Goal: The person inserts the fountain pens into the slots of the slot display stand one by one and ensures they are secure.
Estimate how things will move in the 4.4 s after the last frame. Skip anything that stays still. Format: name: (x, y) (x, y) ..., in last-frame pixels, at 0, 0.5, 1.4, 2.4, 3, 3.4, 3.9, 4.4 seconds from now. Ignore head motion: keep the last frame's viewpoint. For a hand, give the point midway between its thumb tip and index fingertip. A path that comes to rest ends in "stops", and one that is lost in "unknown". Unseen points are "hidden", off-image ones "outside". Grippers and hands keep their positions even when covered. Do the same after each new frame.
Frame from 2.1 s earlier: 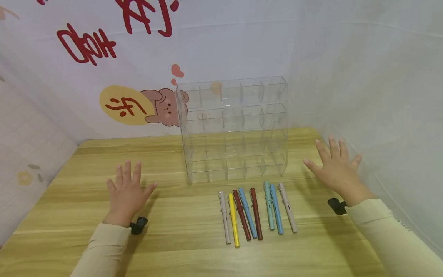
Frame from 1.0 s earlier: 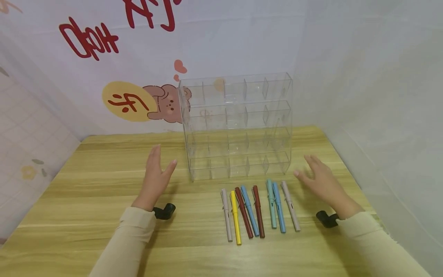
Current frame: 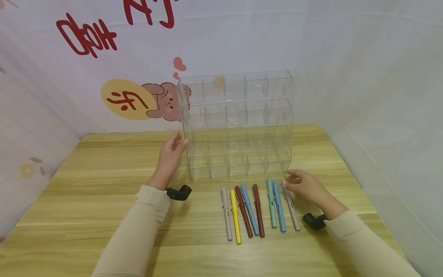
gray fountain pen: (291, 205) (291, 205) (290, 204) (293, 184) (288, 164) (283, 143) (272, 115) (266, 89)
right hand: (285, 179) (283, 183) (282, 186) (292, 163) (295, 141) (296, 122) (291, 95) (290, 72)

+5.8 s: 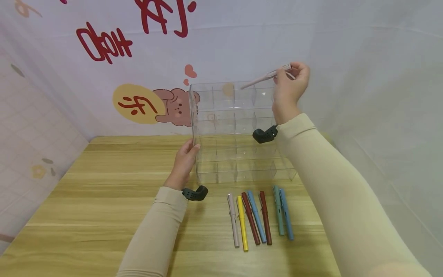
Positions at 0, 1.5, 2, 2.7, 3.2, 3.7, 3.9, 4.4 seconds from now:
gray fountain pen: (267, 78) (255, 87) stops
right hand: (285, 63) (269, 72) (269, 73) (271, 76) (285, 84) (288, 105) (288, 117) (290, 146)

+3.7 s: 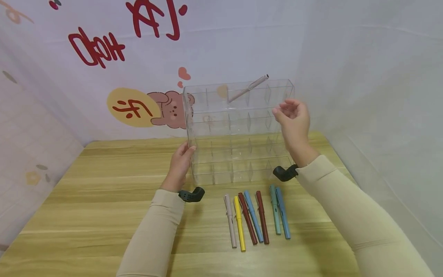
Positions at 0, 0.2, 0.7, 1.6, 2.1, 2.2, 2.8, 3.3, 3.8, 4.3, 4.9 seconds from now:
blue fountain pen: (283, 213) (283, 213) (283, 213) (283, 213) (283, 213) (283, 213) (283, 213) (286, 213) (287, 212) (291, 199) (296, 169)
right hand: (280, 105) (281, 116) (284, 144) (280, 184) (278, 194) (278, 194) (278, 195) (279, 196) (280, 193) (288, 177) (301, 146)

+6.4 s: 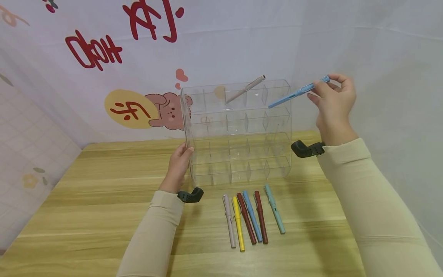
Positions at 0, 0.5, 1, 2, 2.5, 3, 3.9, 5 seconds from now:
blue fountain pen: (300, 92) (302, 80) (291, 77) (270, 84) (267, 84) stops
right hand: (323, 76) (327, 66) (314, 65) (288, 71) (283, 70) (282, 72) (293, 79) (281, 144)

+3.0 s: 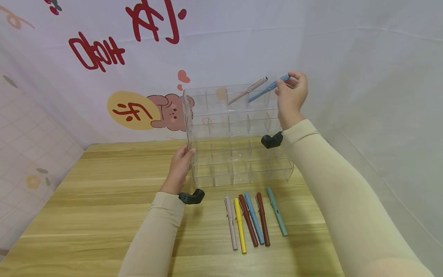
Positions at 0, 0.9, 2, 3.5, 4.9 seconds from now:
right hand: (284, 74) (295, 80) (283, 146) (267, 193) (267, 187)

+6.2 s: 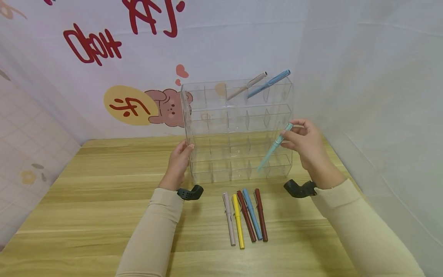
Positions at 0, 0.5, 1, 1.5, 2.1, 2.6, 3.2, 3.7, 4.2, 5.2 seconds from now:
mint green fountain pen: (275, 148) (272, 124) (269, 106) (264, 103) (254, 110) (251, 112) stops
right hand: (286, 127) (289, 106) (290, 91) (283, 91) (270, 99) (266, 102) (261, 103) (261, 104) (268, 106) (268, 161)

